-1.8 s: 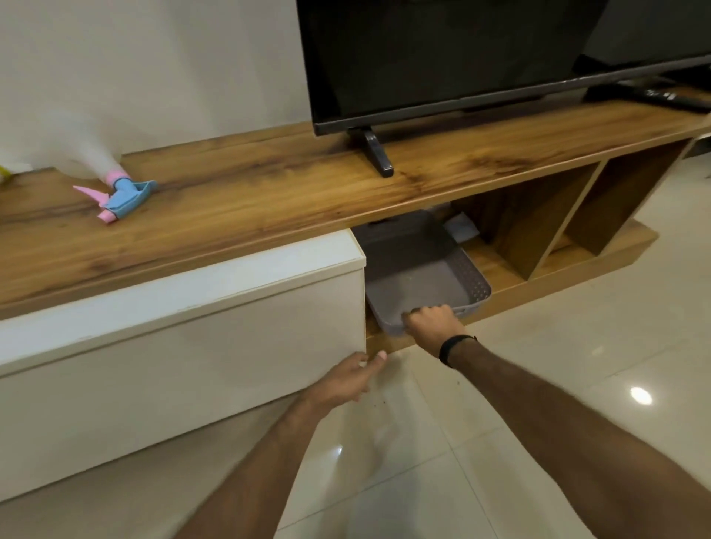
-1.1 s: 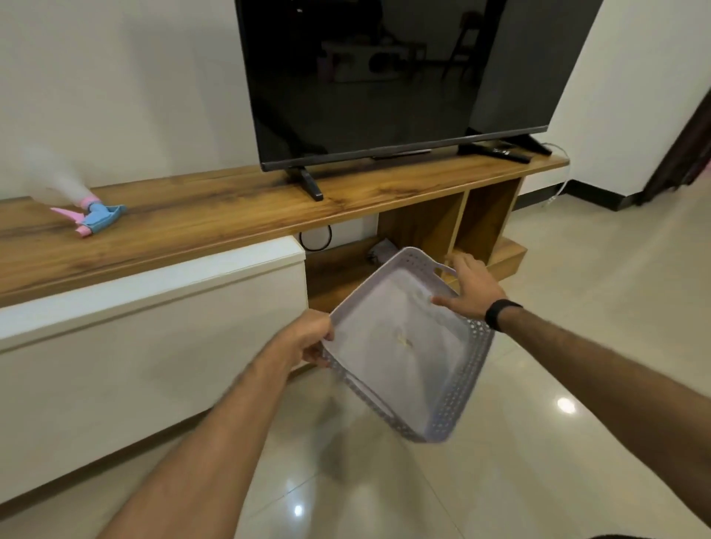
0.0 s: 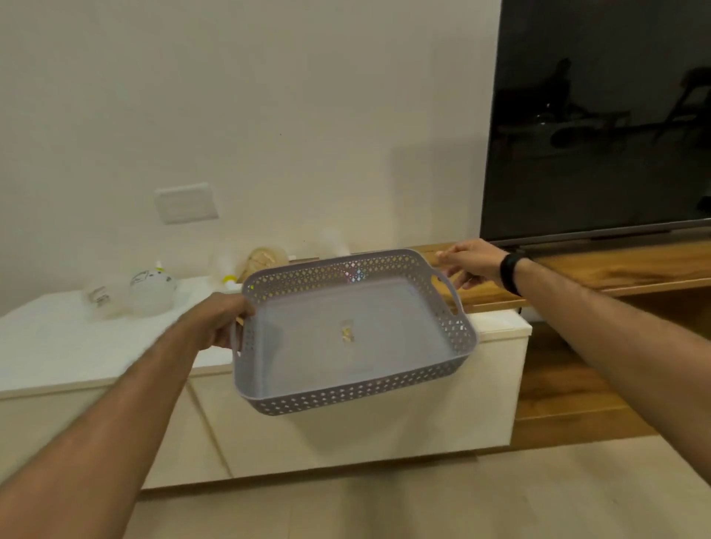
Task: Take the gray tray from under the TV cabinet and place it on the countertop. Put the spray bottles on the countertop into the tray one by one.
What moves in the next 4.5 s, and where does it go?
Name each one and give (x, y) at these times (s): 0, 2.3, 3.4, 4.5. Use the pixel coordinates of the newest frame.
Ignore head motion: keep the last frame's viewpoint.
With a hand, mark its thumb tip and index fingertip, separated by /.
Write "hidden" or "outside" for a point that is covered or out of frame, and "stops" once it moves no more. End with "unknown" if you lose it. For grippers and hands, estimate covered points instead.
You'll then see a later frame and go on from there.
gray perforated plastic tray: (351, 331) (391, 250) stops
spray bottle with blue and pink head: (337, 247) (336, 214) (338, 236) (338, 236)
spray bottle with blue tip and yellow trigger: (264, 261) (264, 261) (264, 261) (268, 275)
right hand: (440, 256)/(443, 266) (346, 174)/(347, 173) (305, 295)/(311, 285) (241, 249)/(264, 257)

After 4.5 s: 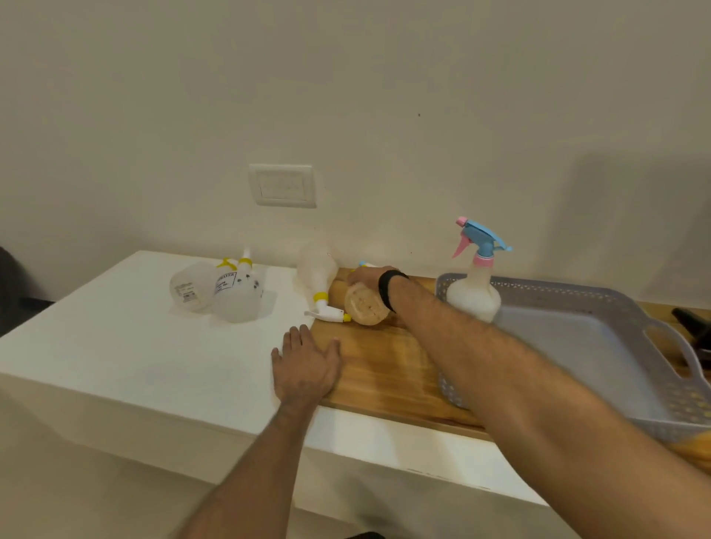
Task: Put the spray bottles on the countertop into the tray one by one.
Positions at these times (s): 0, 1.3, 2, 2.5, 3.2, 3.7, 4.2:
spray bottle with blue tip and yellow trigger: (366, 300) (559, 302) (531, 282) (532, 289) stops
spray bottle with white head and yellow tip: (318, 280) (318, 280) (318, 280) (318, 280) (348, 282) (392, 327) (481, 275)
left hand: (333, 338)/(299, 325) (370, 362)/(342, 340) (376, 338)/(324, 319) (334, 345)/(302, 319) (355, 330)/(294, 313) (426, 361)/(390, 315) (528, 339)/(457, 273)
right hand: (343, 273)/(365, 280) (573, 265)/(592, 264) (509, 290)/(550, 261) (324, 325)/(325, 297) (365, 232)/(352, 228) (430, 223)/(417, 218) (503, 242)/(495, 237)

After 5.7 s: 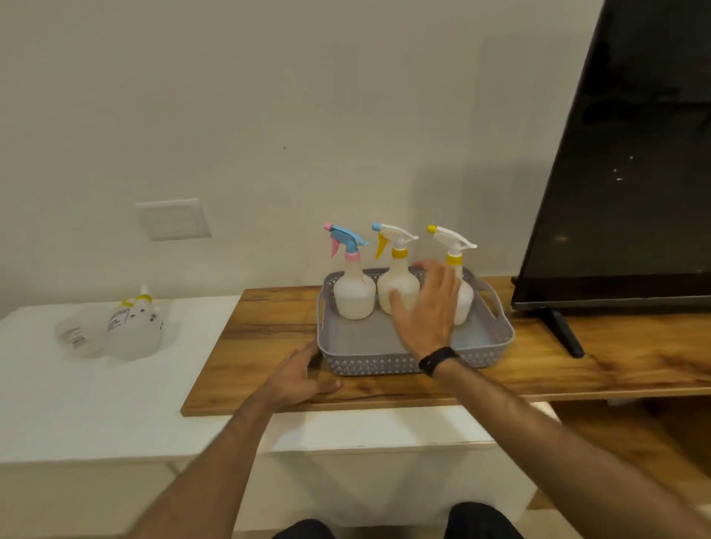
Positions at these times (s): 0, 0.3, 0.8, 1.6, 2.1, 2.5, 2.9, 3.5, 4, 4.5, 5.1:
white-headed spray bottle with printed label: (136, 328) (136, 328) (136, 328) (154, 329) (246, 326) (280, 288) (350, 291) (372, 313) (366, 314) stops
left hand: (342, 380)/(327, 342) (244, 373)/(235, 351) (158, 346)/(101, 338) (149, 335)/(146, 344) (268, 355)/(222, 328) (301, 352)/(284, 325) (340, 336)/(323, 317) (345, 340)/(328, 323) (346, 338)/(335, 327) (265, 365)/(249, 345) (271, 364)/(254, 345)
right hand: (394, 291)/(415, 267) (248, 380)/(241, 360) (222, 369)/(232, 340) (222, 355)/(234, 327) (225, 309)/(245, 311) (265, 256)/(278, 262) (331, 271)/(333, 265) (357, 301)/(353, 287) (348, 315)/(346, 296) (297, 317)/(335, 301) (367, 318)/(407, 303)

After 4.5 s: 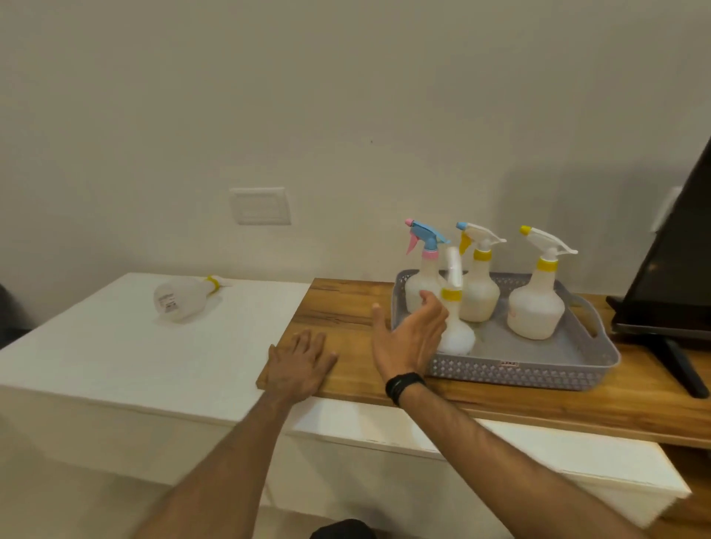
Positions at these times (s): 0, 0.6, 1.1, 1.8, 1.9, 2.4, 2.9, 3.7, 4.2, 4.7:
spray bottle with yellow tip and yellow trigger: (185, 297) (185, 297) (185, 297) (185, 297) (185, 297) (185, 297) (208, 300) (363, 266) (524, 259) (500, 314)
left hand: (335, 352)/(320, 330) (340, 352)/(324, 331) (371, 364)/(349, 334) (259, 351)/(223, 332) (246, 338)/(202, 319) (205, 299)/(159, 280) (198, 305)/(187, 324) (366, 297)/(345, 272) (480, 328)/(394, 277) (424, 332)/(394, 295)
right hand: (377, 308)/(417, 296) (450, 318)/(495, 307) (426, 315)/(459, 301) (280, 349)/(289, 324) (276, 342)/(284, 319) (271, 335)/(281, 311) (270, 328)/(284, 306) (358, 270)/(367, 259) (515, 223)/(531, 209) (487, 298)/(497, 278)

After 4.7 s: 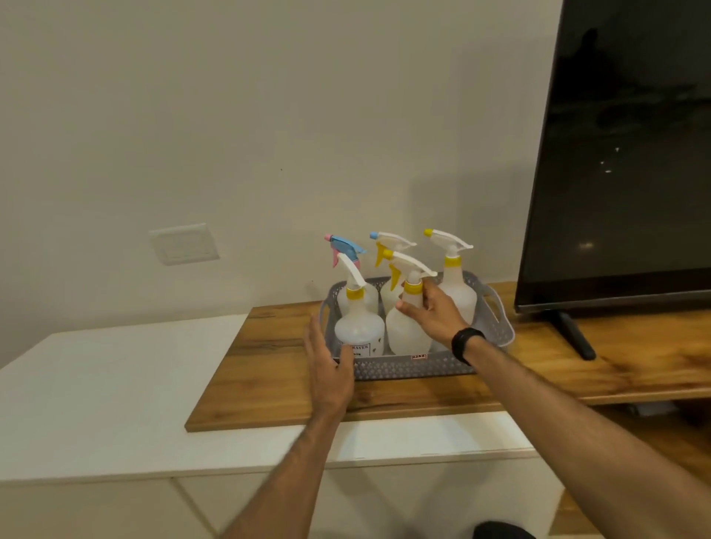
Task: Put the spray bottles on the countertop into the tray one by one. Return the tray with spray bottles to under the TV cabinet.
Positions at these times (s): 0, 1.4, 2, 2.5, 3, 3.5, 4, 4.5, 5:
gray perforated plastic tray: (413, 333) (440, 343) (523, 400) outside outside outside (626, 477) (629, 470) (633, 463)
spray bottle with blue and pink head: (350, 278) (350, 278) (350, 278) (350, 278) (350, 278) (350, 278) (350, 278) (350, 278) (531, 412)
spray bottle with yellow tip and yellow trigger: (409, 315) (701, 506) stops
left hand: (347, 343)/(315, 313) (347, 381)/(351, 374) (383, 418)/(395, 412) (588, 437)/(581, 425) (710, 537)/(672, 521) (636, 502)/(595, 491) (566, 461)/(541, 454) unknown
right hand: (397, 302)/(406, 282) (535, 372)/(526, 349) outside/(673, 413) outside outside outside outside (588, 461)/(592, 450) (565, 423)/(559, 411)

